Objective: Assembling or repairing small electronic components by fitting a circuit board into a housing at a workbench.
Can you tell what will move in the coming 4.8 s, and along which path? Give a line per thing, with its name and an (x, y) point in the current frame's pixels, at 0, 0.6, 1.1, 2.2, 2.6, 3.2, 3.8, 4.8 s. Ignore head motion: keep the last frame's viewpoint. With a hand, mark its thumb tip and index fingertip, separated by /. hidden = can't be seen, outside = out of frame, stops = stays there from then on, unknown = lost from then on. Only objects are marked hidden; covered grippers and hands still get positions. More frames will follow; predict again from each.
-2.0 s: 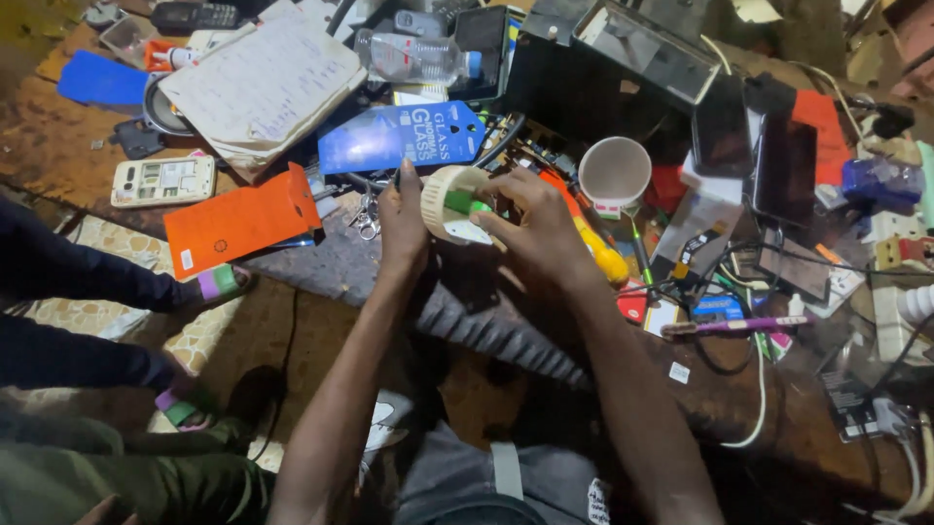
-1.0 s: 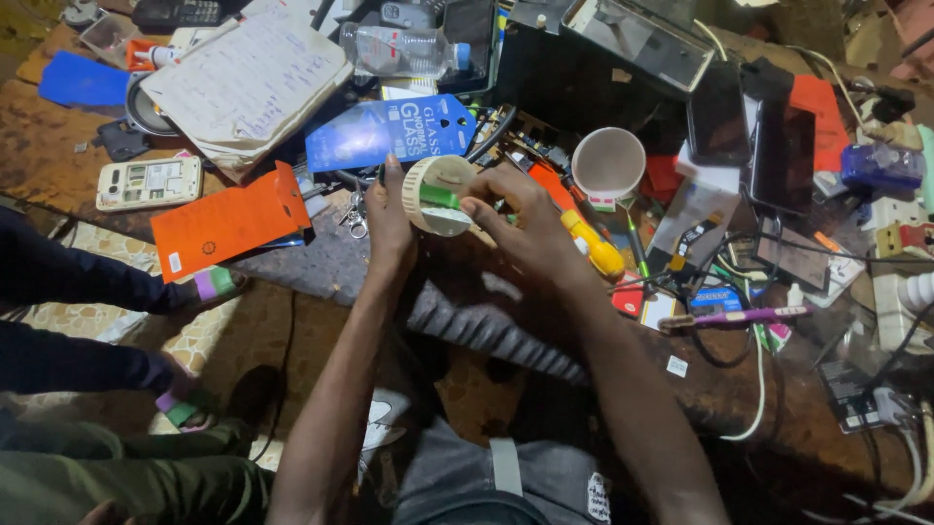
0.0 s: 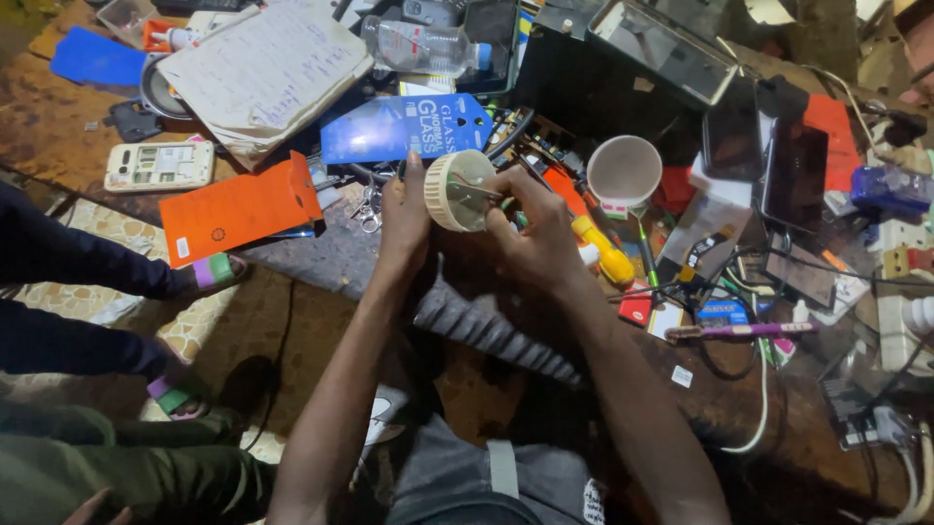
white plastic bulb housing: (458, 191) (461, 195) (477, 185) (450, 209) (454, 202) stops
small round green circuit board: hidden hidden (431, 168) (444, 186) (475, 203) (474, 201) (473, 199) (466, 192)
green-handled screwdriver: (499, 201) hidden hidden (517, 221) (504, 223) hidden hidden hidden
left hand: (416, 155)/(443, 190) (413, 155)/(431, 188) (472, 191)/(438, 169) (457, 182)/(451, 184) (481, 213)/(471, 193) (488, 215)/(468, 192) (486, 210)/(465, 189) (483, 202)/(461, 185)
right hand: (488, 206)/(485, 199) (491, 218)/(490, 210) (491, 228)/(476, 177) (511, 237)/(500, 209) (486, 237)/(489, 230) (497, 207)/(493, 202) (499, 203)/(494, 194) (483, 261)/(480, 259)

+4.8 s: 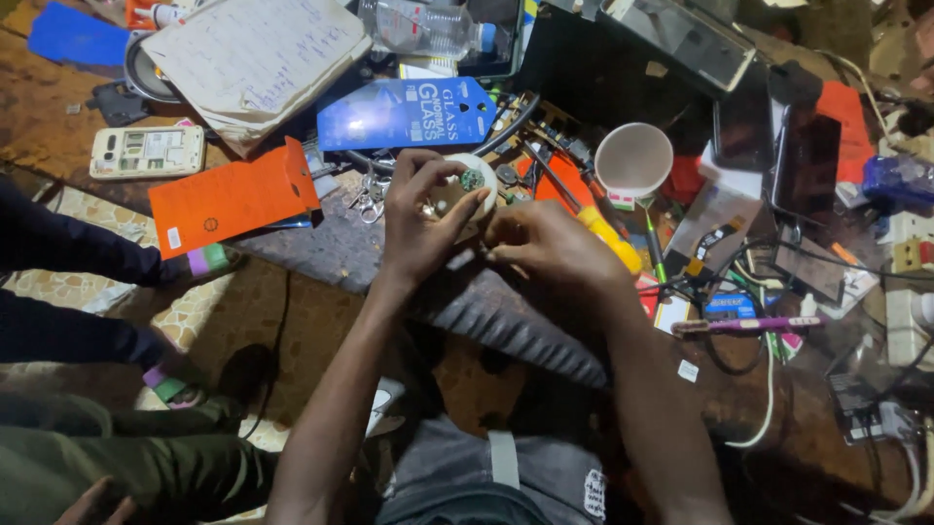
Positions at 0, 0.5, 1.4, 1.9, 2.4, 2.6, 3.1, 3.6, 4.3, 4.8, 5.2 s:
small round green circuit board: (471, 179) (463, 176) (454, 171) (450, 167) stops
black touchscreen smartphone: (806, 166) (806, 166) (806, 166) (806, 166) (806, 166) (805, 158) (806, 153) (846, 160) (890, 146) (894, 146) (868, 153)
left hand: (489, 190)/(466, 172) (483, 187)/(460, 169) (472, 177)/(448, 159) (469, 173)/(446, 159) stops
right hand: (489, 252)/(485, 250) (481, 250)/(482, 235) (464, 232)/(472, 224) (471, 239)/(477, 221) (849, 143)/(887, 149) (788, 169)/(855, 183) (763, 181)/(840, 167) (826, 159)/(834, 150) (933, 158)/(840, 125) outside/(856, 119) (911, 158)/(841, 126)

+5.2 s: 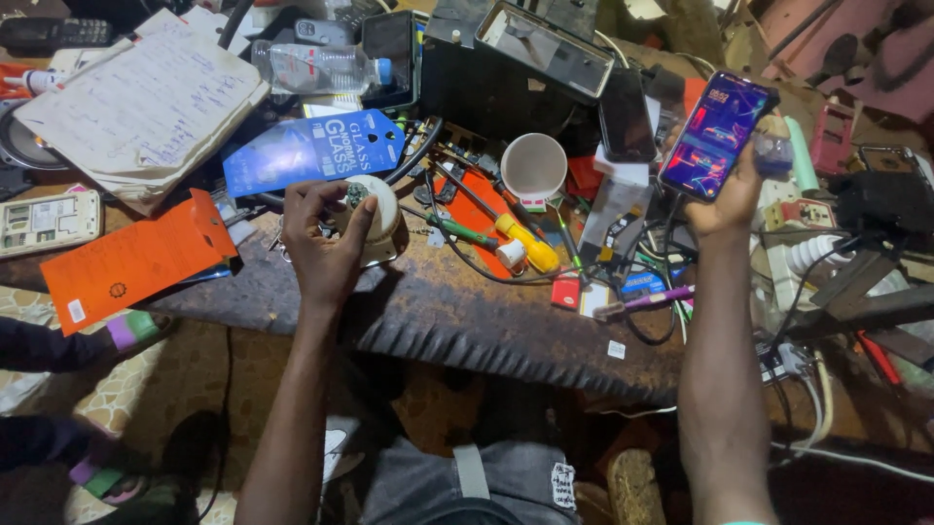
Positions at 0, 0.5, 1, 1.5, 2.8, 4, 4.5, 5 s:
small round green circuit board: (355, 195) (357, 195) (359, 196) (359, 197) (395, 209) (389, 208) (390, 213) (364, 205)
black touchscreen smartphone: (714, 137) (700, 144) (687, 152) (674, 156) stops
left hand: (370, 198)/(350, 191) (375, 198)/(349, 187) (378, 199)/(351, 188) (380, 202)/(353, 190) (396, 215)/(388, 201) (392, 217)/(384, 194) (377, 213)/(386, 197) (353, 203)/(359, 193)
right hand: (753, 137)/(698, 116) (738, 142)/(711, 133) (732, 131)/(722, 139) (690, 130)/(677, 117) (403, 232)/(397, 217) (407, 208)/(402, 204) (405, 208)/(401, 206) (433, 189)/(426, 188)

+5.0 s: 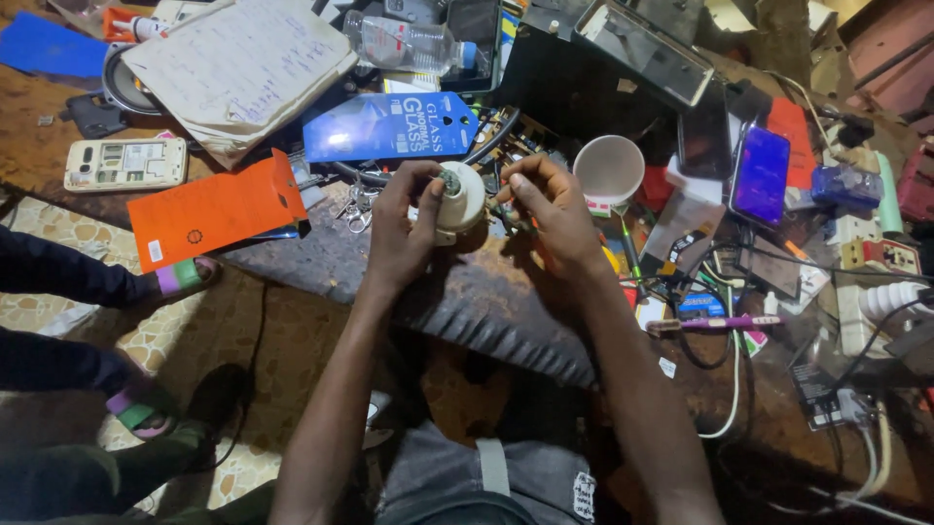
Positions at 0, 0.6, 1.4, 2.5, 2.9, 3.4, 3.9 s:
white plastic bulb housing: (454, 201) (437, 207) stops
small round green circuit board: (448, 182) (414, 165) (415, 166) (416, 166) (408, 168) (410, 165) (417, 167)
left hand: (439, 179)/(444, 170) (406, 171)/(407, 166) (413, 169)/(409, 169) (418, 168)/(413, 171) (410, 168)/(407, 174) (404, 168)/(406, 171) (410, 169)/(414, 165)
right hand: (515, 176)/(507, 174) (497, 229)/(487, 219) (466, 221)/(460, 209) (474, 207)/(473, 201) (498, 192)/(495, 174) (486, 205)/(468, 186) (489, 207)/(481, 198)

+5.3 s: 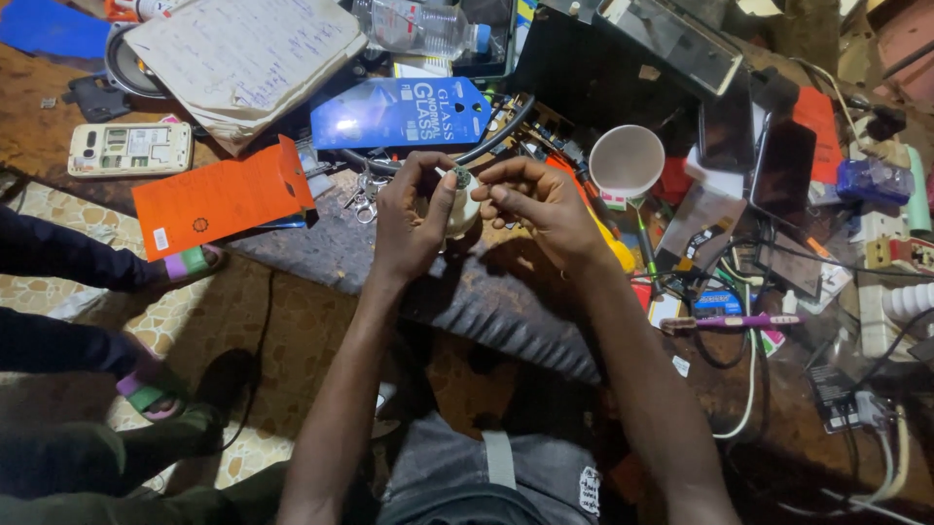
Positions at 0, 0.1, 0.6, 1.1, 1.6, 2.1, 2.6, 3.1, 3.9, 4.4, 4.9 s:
white plastic bulb housing: (458, 206) (458, 205) (458, 206) (457, 204) (462, 201) (464, 199) (478, 201) (466, 203) stops
small round green circuit board: (460, 178) (461, 177) (463, 182) (468, 182) (476, 185) stops
left hand: (451, 173)/(455, 166) (452, 174)/(456, 166) (468, 187)/(463, 171) (470, 189)/(471, 167) (480, 191)/(473, 185) (480, 188)/(469, 195) (473, 182)/(473, 162) (485, 199)/(478, 165) (489, 202)/(471, 172) stops
right hand: (493, 188)/(482, 172) (495, 191)/(483, 177) (494, 193)/(485, 176) (498, 181)/(485, 172) (490, 184)/(481, 175) (475, 192)/(475, 181) (499, 176)/(497, 171) (501, 179)/(506, 172) (494, 184)/(492, 169) stops

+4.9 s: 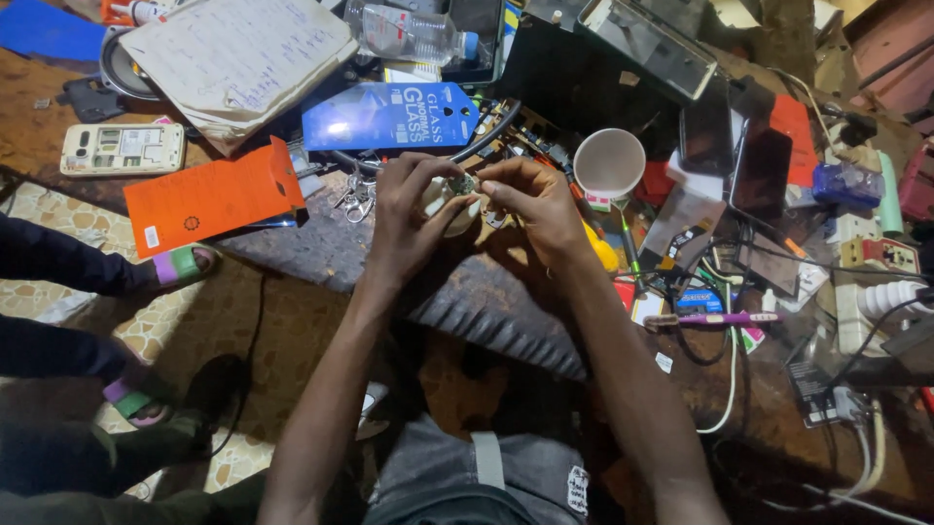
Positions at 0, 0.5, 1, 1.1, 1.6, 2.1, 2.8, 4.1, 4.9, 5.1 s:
left hand: (475, 198)/(461, 173) (469, 197)/(462, 175) (471, 199)/(463, 177) (470, 197)/(462, 176) (470, 198)/(462, 176) (473, 199)/(463, 176) (465, 189)/(467, 176) (462, 182)/(461, 178) (454, 170)/(451, 167) (454, 172)/(451, 167)

